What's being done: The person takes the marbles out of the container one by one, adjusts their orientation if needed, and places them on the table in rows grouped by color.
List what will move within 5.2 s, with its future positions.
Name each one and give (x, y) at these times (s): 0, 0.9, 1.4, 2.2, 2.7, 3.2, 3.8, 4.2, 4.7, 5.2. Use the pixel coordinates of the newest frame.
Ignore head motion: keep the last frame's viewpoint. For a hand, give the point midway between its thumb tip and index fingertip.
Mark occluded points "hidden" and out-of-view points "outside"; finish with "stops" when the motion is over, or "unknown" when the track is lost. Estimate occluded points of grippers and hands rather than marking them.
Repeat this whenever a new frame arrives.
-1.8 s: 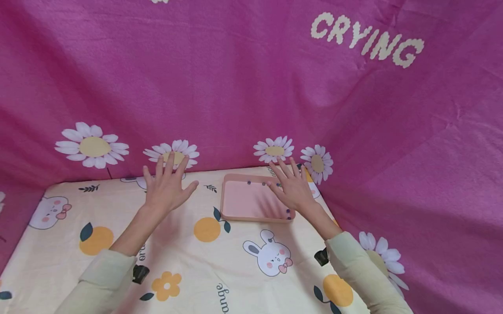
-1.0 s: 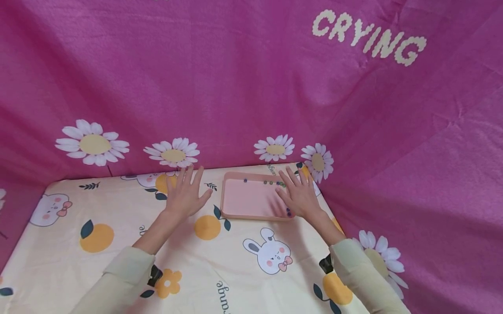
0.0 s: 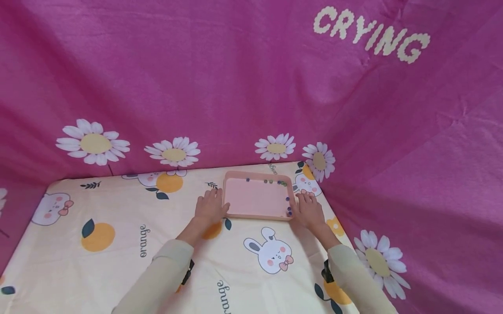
pink plastic tray: (259, 196) (257, 195) (257, 195) (252, 196) (245, 198) (237, 202) (228, 206) (224, 210) (220, 216) (219, 217)
right hand: (296, 196) (294, 197) (294, 198) (290, 196) (283, 196) (276, 199) (269, 202) (265, 206) (262, 210) (261, 212)

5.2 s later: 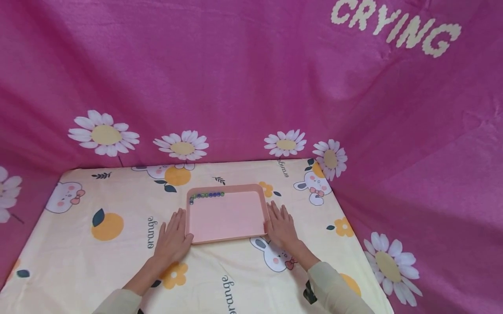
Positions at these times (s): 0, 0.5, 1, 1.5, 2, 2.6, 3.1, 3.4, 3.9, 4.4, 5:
right hand: (268, 209) (269, 209) (268, 208) (256, 200) (237, 199) (231, 196) stops

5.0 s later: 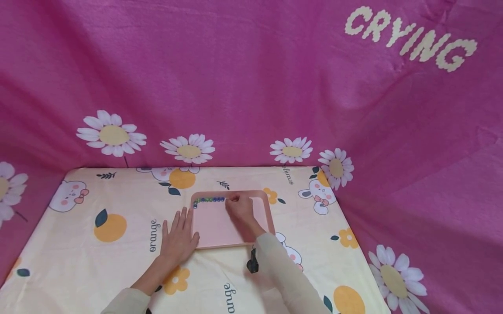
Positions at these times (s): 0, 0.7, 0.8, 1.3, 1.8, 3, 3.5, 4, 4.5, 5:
green glass marble: (227, 201) (225, 218) (220, 226) (207, 262) (202, 273) (204, 265) stops
right hand: (233, 200) (229, 216) (225, 222) (212, 258) (207, 269) (207, 262) (211, 240) (214, 216) (214, 206) (216, 203)

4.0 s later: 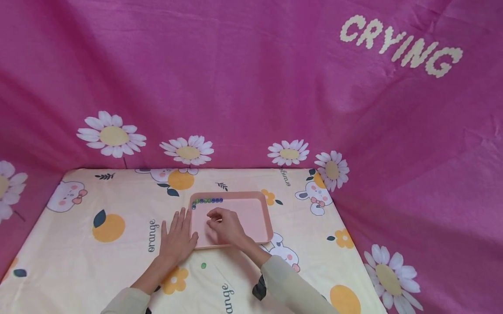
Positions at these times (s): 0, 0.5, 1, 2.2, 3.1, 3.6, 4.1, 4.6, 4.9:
green glass marble: (209, 201) (209, 201) (209, 201) (209, 200) (210, 200) (213, 201) (215, 218) (220, 243) (218, 253)
right hand: (213, 217) (213, 206) (214, 204) (215, 199) (216, 198) (219, 198) (220, 216) (224, 240) (222, 250)

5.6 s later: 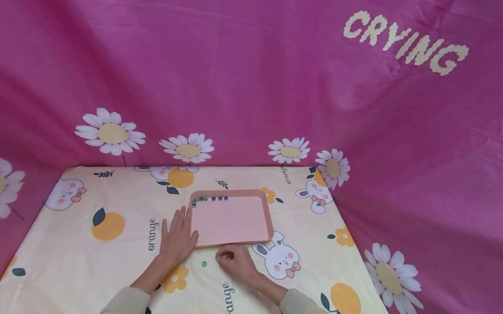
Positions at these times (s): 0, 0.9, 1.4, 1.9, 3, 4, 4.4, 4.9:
right hand: (223, 254) (223, 255) (224, 239) (220, 208) (213, 201) stops

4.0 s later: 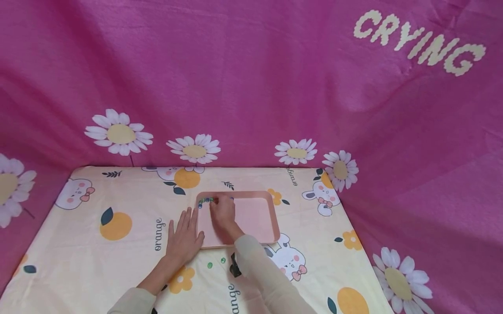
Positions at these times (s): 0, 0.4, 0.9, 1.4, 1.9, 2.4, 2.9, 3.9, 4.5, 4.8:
green glass marble: (211, 200) (211, 200) (212, 200) (214, 202) (220, 204) (225, 217) (232, 239) (237, 257) stops
right hand: (217, 198) (217, 197) (217, 198) (220, 201) (225, 203) (228, 214) (235, 235) (241, 254) stops

